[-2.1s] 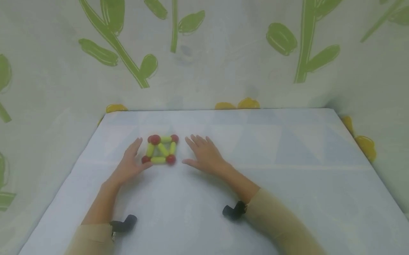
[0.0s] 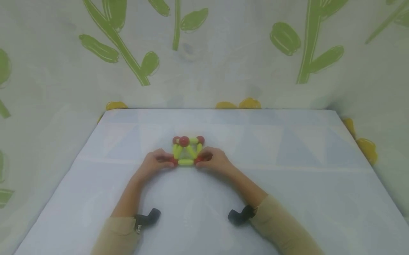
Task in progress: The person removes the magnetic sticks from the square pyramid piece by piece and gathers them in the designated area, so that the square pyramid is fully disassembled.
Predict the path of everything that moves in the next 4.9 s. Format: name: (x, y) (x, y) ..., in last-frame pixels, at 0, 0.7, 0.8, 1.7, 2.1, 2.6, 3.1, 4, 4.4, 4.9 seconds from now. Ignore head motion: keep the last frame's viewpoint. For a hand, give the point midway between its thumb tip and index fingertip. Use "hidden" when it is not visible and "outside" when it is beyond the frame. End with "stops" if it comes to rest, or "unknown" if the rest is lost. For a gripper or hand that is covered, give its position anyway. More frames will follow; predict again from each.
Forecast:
red and green magnetic ball-and-stick frame: (187, 152) (204, 152) (207, 154) (225, 160) (232, 163) (234, 163) (233, 163) (233, 164) stops
red magnetic ball: (184, 142) (202, 143) (205, 143) (225, 150) (232, 152) (235, 152) (234, 152) (235, 152) (234, 153) (234, 155)
lime green magnetic stick: (191, 152) (209, 152) (212, 154) (232, 161) (239, 164) (242, 164) (241, 167) (243, 167) stops
lime green magnetic stick: (178, 152) (196, 152) (199, 154) (218, 161) (225, 164) (227, 163) (226, 163) (227, 170) stops
lime green magnetic stick: hidden hidden hidden (218, 149) (223, 151) (226, 150) (225, 150) (225, 151) (225, 152) (224, 154)
lime green magnetic stick: (193, 141) (211, 142) (214, 142) (234, 149) (240, 151) hidden hidden hidden hidden hidden
left hand: (173, 162) (190, 162) (193, 163) (212, 171) (220, 170) (225, 164) (225, 164) (226, 171) (222, 167) (220, 172)
right hand: (195, 161) (213, 163) (215, 164) (236, 171) (244, 175) (240, 155) (230, 153) (231, 152) (230, 153) (229, 155)

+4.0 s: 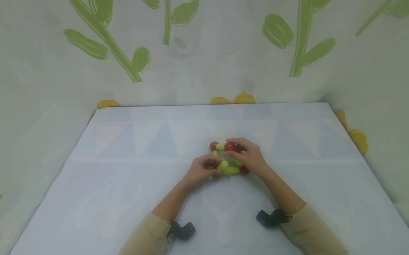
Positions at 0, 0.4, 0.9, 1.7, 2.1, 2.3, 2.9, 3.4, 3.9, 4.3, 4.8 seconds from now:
red and green magnetic ball-and-stick frame: (228, 159) (228, 160) (227, 162) (229, 164) (226, 166) (227, 166) (228, 165) (226, 167) (224, 169) stops
red magnetic ball: (229, 147) (228, 149) (229, 151) (229, 153) (226, 156) (228, 155) (237, 145) (230, 141) (223, 145) (224, 145) (234, 139)
lime green magnetic stick: (238, 162) (237, 163) (238, 165) (239, 166) (239, 157) (240, 157) (243, 158) hidden hidden hidden (234, 150)
lime green magnetic stick: (222, 166) (221, 163) (222, 166) (224, 168) (224, 173) (227, 173) (230, 173) (239, 170) (236, 171) stops
lime green magnetic stick: (220, 147) (219, 148) (218, 150) (219, 153) (216, 157) (217, 158) (217, 159) (219, 168) (216, 171) stops
lime green magnetic stick: hidden hidden hidden hidden hidden hidden (230, 146) (221, 147) (215, 150) stops
left hand: (221, 167) (217, 163) (215, 168) (213, 164) (214, 159) (215, 161) (214, 163) (213, 160) (214, 153) stops
right hand: (225, 148) (225, 149) (224, 151) (225, 154) (223, 158) (224, 158) (232, 146) (224, 141) (219, 146) (221, 146) (231, 140)

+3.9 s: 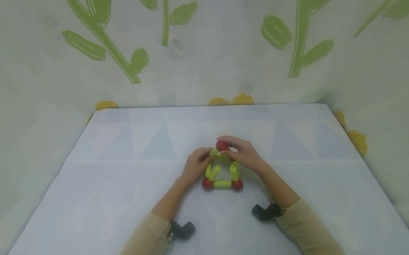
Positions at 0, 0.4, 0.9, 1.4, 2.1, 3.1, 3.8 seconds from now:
red magnetic ball: (222, 146) (222, 146) (232, 141) (232, 139) (252, 124) (247, 122) (245, 121)
right hand: (218, 147) (219, 148) (230, 141) (231, 139) (249, 123) (246, 122) (245, 121)

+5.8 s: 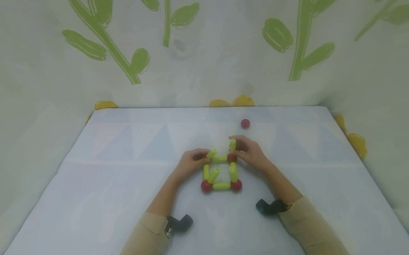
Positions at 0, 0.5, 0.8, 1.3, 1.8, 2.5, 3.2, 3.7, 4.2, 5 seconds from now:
red and green magnetic ball-and-stick frame: (220, 172) (220, 172) (220, 172) (220, 172) (220, 172) (213, 160) (221, 160) (221, 163) (222, 163) (221, 158)
lime green magnetic stick: (233, 145) (243, 138) (247, 139) (247, 144) stops
lime green magnetic stick: (233, 174) (233, 174) (233, 174) (233, 174) (233, 174) (226, 158) (235, 148) (240, 142) (247, 137) (263, 137)
lime green magnetic stick: (213, 175) (214, 175) (214, 176) (214, 176) (214, 175) (209, 163) (223, 165) (225, 167) (226, 168) (226, 163)
lime green magnetic stick: (212, 154) (212, 154) (212, 154) (212, 154) (212, 154) (201, 145) (204, 150) stops
left hand: (210, 157) (209, 158) (210, 158) (210, 158) (209, 158) (199, 148) (203, 156) (205, 159) (208, 164) (207, 161)
right hand: (229, 145) (240, 137) (245, 139) (246, 144) (246, 140) (225, 160) (232, 149) (238, 141) (245, 136) (260, 136)

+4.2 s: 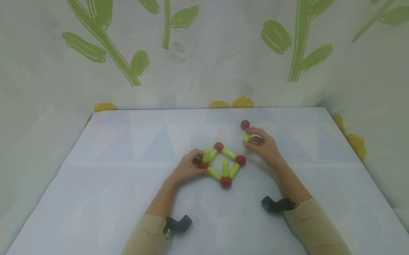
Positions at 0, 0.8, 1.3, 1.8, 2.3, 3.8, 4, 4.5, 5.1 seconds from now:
red and green magnetic ball-and-stick frame: (222, 164) (221, 159) (214, 151) (217, 153) (218, 154) (218, 157) (219, 157) (221, 158) (222, 158)
lime green magnetic stick: (247, 138) (262, 138) (264, 142) stops
lime green magnetic stick: (226, 169) (226, 164) (221, 152) (225, 153) (227, 155) (230, 152) (232, 151) (237, 144) (244, 140)
lime green magnetic stick: (206, 155) (205, 153) (200, 148) (203, 150) (205, 153) (209, 163) (211, 164) (216, 166) (217, 167)
left hand: (208, 165) (207, 162) (202, 155) (203, 157) (205, 160) (202, 152) (203, 153) (204, 157) (206, 158)
right hand: (244, 137) (259, 137) (263, 141) (264, 143) (259, 139) (228, 154) (231, 151) (235, 146) (239, 138)

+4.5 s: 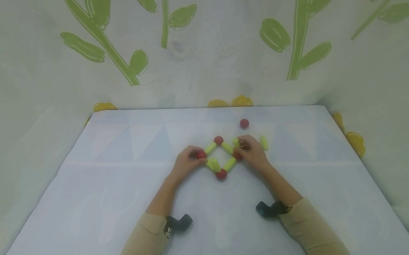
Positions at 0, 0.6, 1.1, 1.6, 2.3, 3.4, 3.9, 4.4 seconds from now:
lime green magnetic stick: (236, 143) (242, 139) (248, 136) (269, 132) (281, 141) hidden (280, 143) (280, 143)
right hand: (234, 145) (238, 136) (244, 135) (265, 132) (279, 141) (261, 134) (225, 156) (215, 165)

